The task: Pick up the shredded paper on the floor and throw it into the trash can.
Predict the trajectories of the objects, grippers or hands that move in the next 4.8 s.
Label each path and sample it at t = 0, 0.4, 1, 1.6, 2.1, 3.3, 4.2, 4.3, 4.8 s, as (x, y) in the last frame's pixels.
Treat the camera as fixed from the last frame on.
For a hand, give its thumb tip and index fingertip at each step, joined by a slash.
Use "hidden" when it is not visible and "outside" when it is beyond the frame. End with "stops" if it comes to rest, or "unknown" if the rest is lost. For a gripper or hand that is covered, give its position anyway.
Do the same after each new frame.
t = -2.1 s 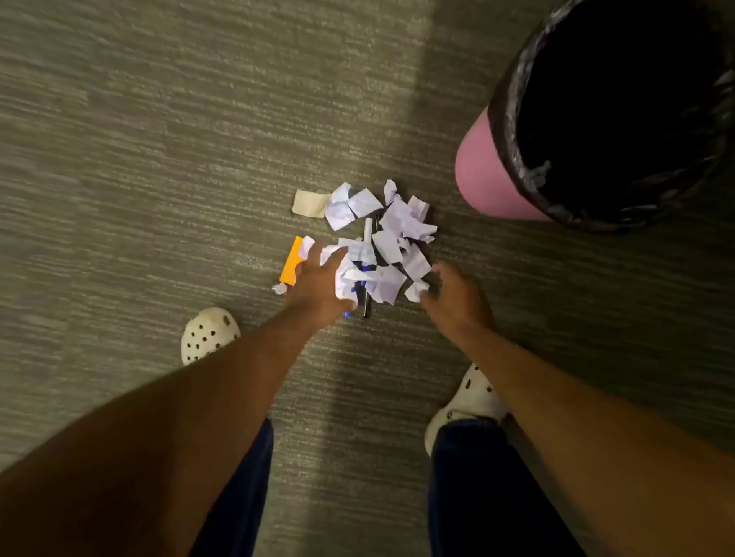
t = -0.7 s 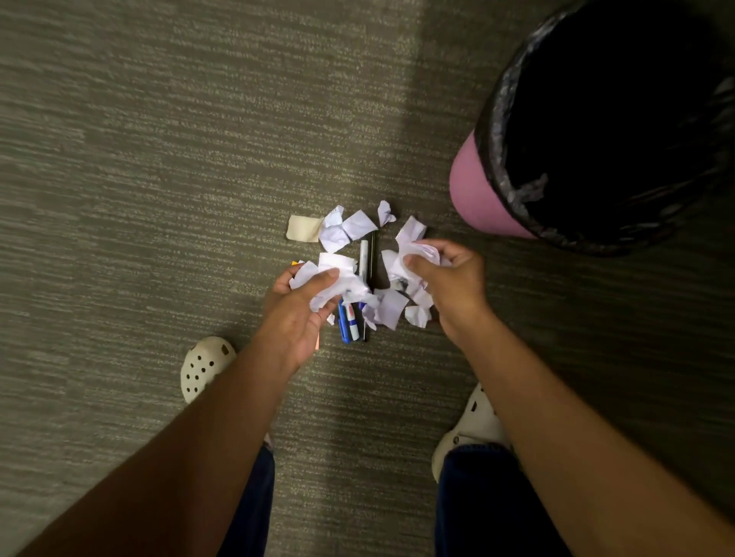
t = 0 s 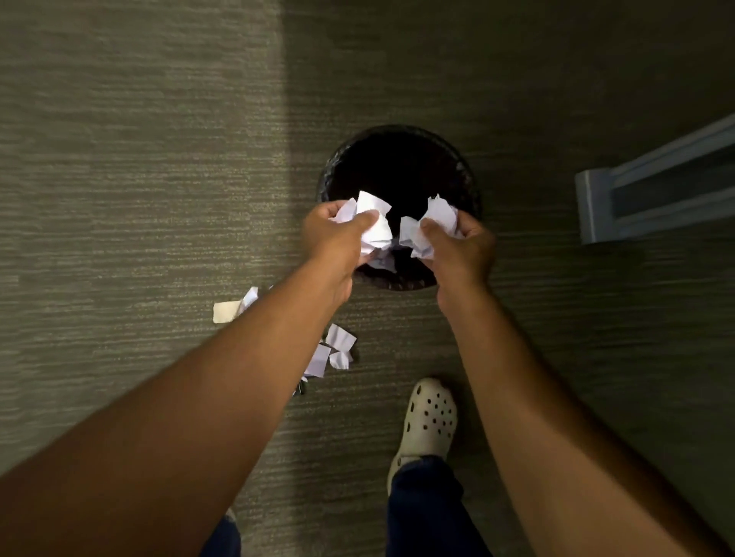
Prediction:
white paper scraps: (430, 226) (400, 244) hidden hidden hidden hidden hidden hidden hidden
white paper scraps: hidden hidden (276, 351) (288, 357) (275, 346) (352, 231) hidden hidden hidden
white paper scraps: (323, 355) (323, 355) (323, 355) (314, 372) (320, 365) (372, 237) hidden hidden hidden
white and cream paper scraps: (237, 307) (237, 307) (237, 307) (237, 307) (237, 307) hidden (254, 303) (257, 303) (230, 304)
white paper scraps: (319, 291) (319, 291) (319, 291) (319, 291) (319, 291) (319, 291) (318, 299) (317, 298) (283, 300)
left hand: (379, 211)/(356, 203) (363, 209)/(352, 202) (279, 377)/(268, 357) (288, 366)/(282, 351) (285, 344)/(266, 355) (297, 217)/(306, 229) (281, 305)/(260, 290) (276, 310)/(266, 304) (235, 322)/(253, 308)
right hand: (422, 222)/(433, 206) (428, 224)/(433, 209) (308, 379)/(324, 334) (315, 362)/(307, 354) (315, 364)/(315, 358) (381, 261)/(373, 266) (328, 304)/(322, 293) (327, 301)/(320, 291) (295, 296)/(286, 290)

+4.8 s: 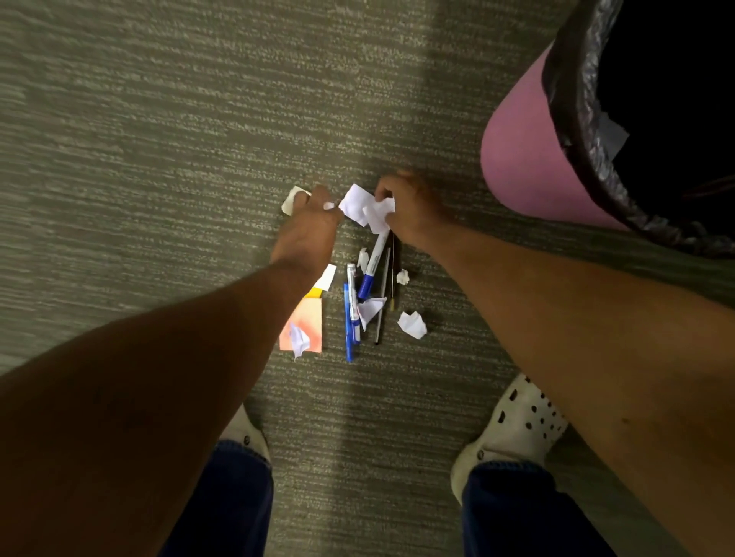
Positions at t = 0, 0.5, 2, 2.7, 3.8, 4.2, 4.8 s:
white and cream paper scraps: (307, 202) (315, 237) outside hidden hidden hidden hidden
white paper scraps: (379, 214) (362, 222) outside hidden hidden hidden hidden
white paper scraps: (326, 277) (326, 277) (326, 277) (326, 277) (307, 274) (274, 297) (287, 338)
white paper scraps: (412, 325) (412, 325) (412, 325) (405, 321) (378, 259) (367, 234) (359, 272)
left hand: (311, 229)/(335, 215) (321, 245)/(310, 221) outside (360, 342)/(373, 321) (315, 273)/(290, 254) (278, 284)/(283, 279) (307, 340)/(289, 326)
right hand: (400, 212)/(388, 200) (369, 216)/(358, 216) outside (402, 340)/(393, 274) unknown

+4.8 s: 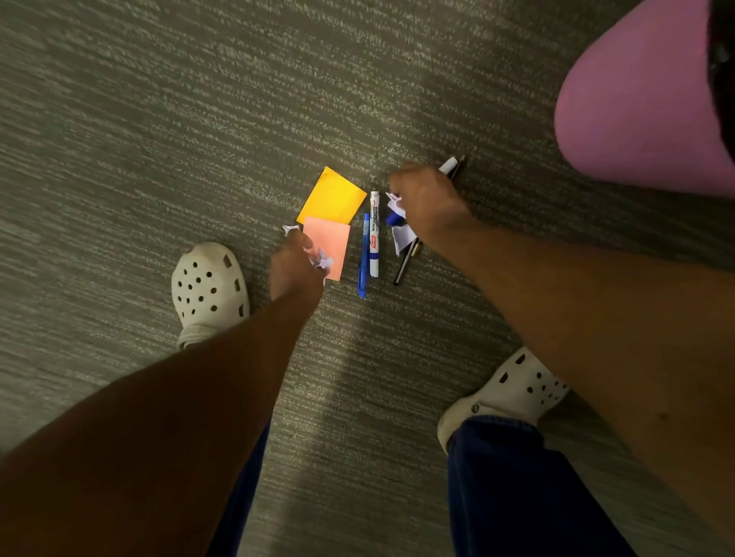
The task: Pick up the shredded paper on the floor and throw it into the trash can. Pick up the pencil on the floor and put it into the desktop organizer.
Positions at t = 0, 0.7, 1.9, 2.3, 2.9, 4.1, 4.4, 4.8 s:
white paper scraps: (315, 255) (295, 243) (296, 226) (281, 252) (313, 248) outside hidden hidden
white paper scraps: (396, 206) (400, 252) (405, 232) (396, 198) (422, 192) outside hidden hidden
left hand: (328, 267)/(312, 249) (304, 240)/(285, 232) (297, 218)/(296, 228) (287, 243)/(275, 261) (319, 234)/(313, 236) outside (557, 81)/(558, 83) (385, 249)/(390, 249)
right hand: (397, 195)/(393, 182) (405, 248)/(405, 231) (406, 237)/(403, 229) (397, 194)/(413, 165) (416, 185)/(421, 181) outside (715, 262)/(689, 273) (461, 265)/(454, 275)

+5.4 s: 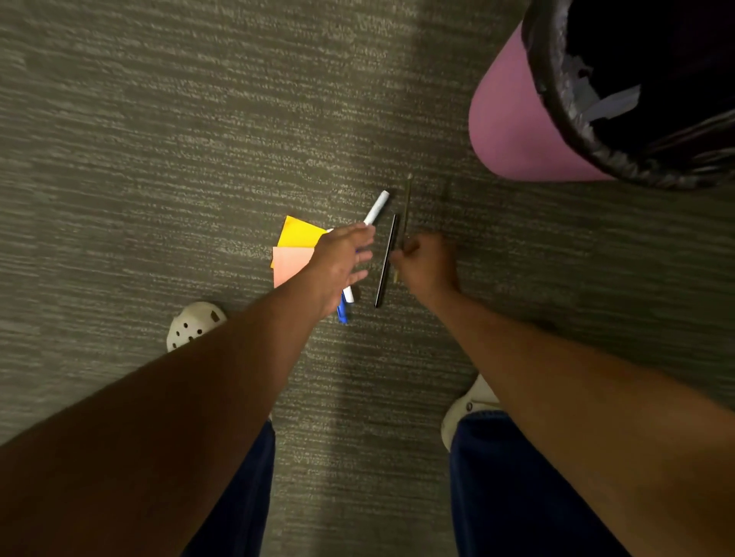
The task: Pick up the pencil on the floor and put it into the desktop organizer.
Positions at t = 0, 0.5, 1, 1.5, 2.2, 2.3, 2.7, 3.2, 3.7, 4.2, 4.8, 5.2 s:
black pencil with gold end: (403, 227) (309, 232) (315, 274) (379, 204) hidden hidden hidden hidden hidden hidden hidden hidden
black and silver pencil: (387, 260) (392, 235) (395, 265) (384, 204) hidden hidden hidden hidden hidden hidden hidden hidden
left hand: (373, 229)/(372, 229) (323, 225)/(334, 243) (326, 249)/(343, 251) (409, 216)/(448, 271) unknown
right hand: (395, 257)/(398, 264) (353, 255)/(366, 267) (391, 273)/(390, 277) (389, 318)/(378, 272) unknown

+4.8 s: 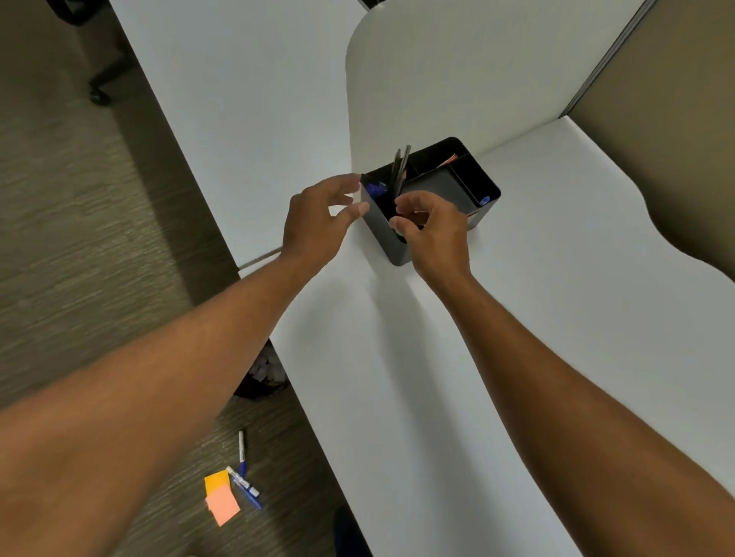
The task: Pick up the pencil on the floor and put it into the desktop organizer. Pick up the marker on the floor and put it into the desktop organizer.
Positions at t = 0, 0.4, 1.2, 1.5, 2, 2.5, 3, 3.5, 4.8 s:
white labeled whiteboard marker: (242, 481) (242, 481) (242, 481) (239, 482) (205, 504) (205, 506) (193, 514) (137, 461) (425, 106)
white marker with blue cap: (242, 454) (242, 454) (242, 454) (242, 454) (242, 454) (217, 492) (188, 524) (125, 473) (443, 106)
left hand: (365, 203)/(358, 177) (221, 336)/(233, 327) (217, 502)/(218, 494) (222, 513)/(224, 506) (204, 497)/(203, 490) (202, 484)/(207, 486) (187, 482)/(189, 502) (114, 434)/(119, 459) (356, 302)/(355, 281)
right hand: (393, 217)/(397, 203) (234, 343)/(232, 324) (253, 494)/(254, 494) (247, 502)/(255, 491) (221, 487)/(239, 497) (216, 496)/(227, 498) (225, 497)/(229, 515) (157, 467)/(154, 462) (429, 102)/(438, 95)

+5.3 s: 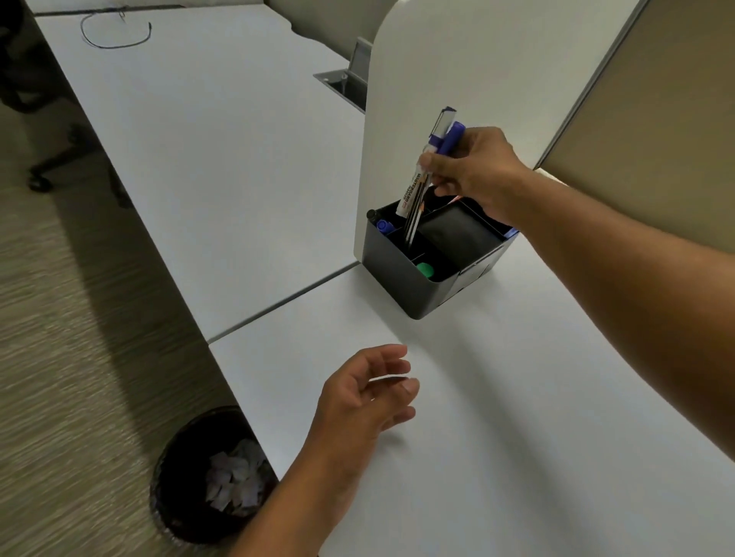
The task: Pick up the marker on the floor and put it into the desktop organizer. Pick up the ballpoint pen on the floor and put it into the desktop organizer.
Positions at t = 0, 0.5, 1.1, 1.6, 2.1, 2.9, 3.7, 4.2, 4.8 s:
white labeled whiteboard marker: (426, 161) (387, 214) (387, 214) (387, 214) (387, 214) (387, 214) (387, 214) (387, 214) hidden
white marker with blue cap: (439, 161) (436, 175) (432, 193) (432, 193) (432, 193) (432, 193) (432, 193) (432, 193) hidden
blue ballpoint pen: outside outside outside outside outside outside (116, 509) hidden hidden
left hand: (413, 384)/(408, 352) (417, 401)/(410, 371) (289, 440)/(290, 399) outside outside outside outside/(143, 540) unknown
right hand: (420, 158)/(429, 152) (431, 195)/(424, 180) (376, 286)/(378, 275) outside outside outside (96, 530)/(95, 494) unknown

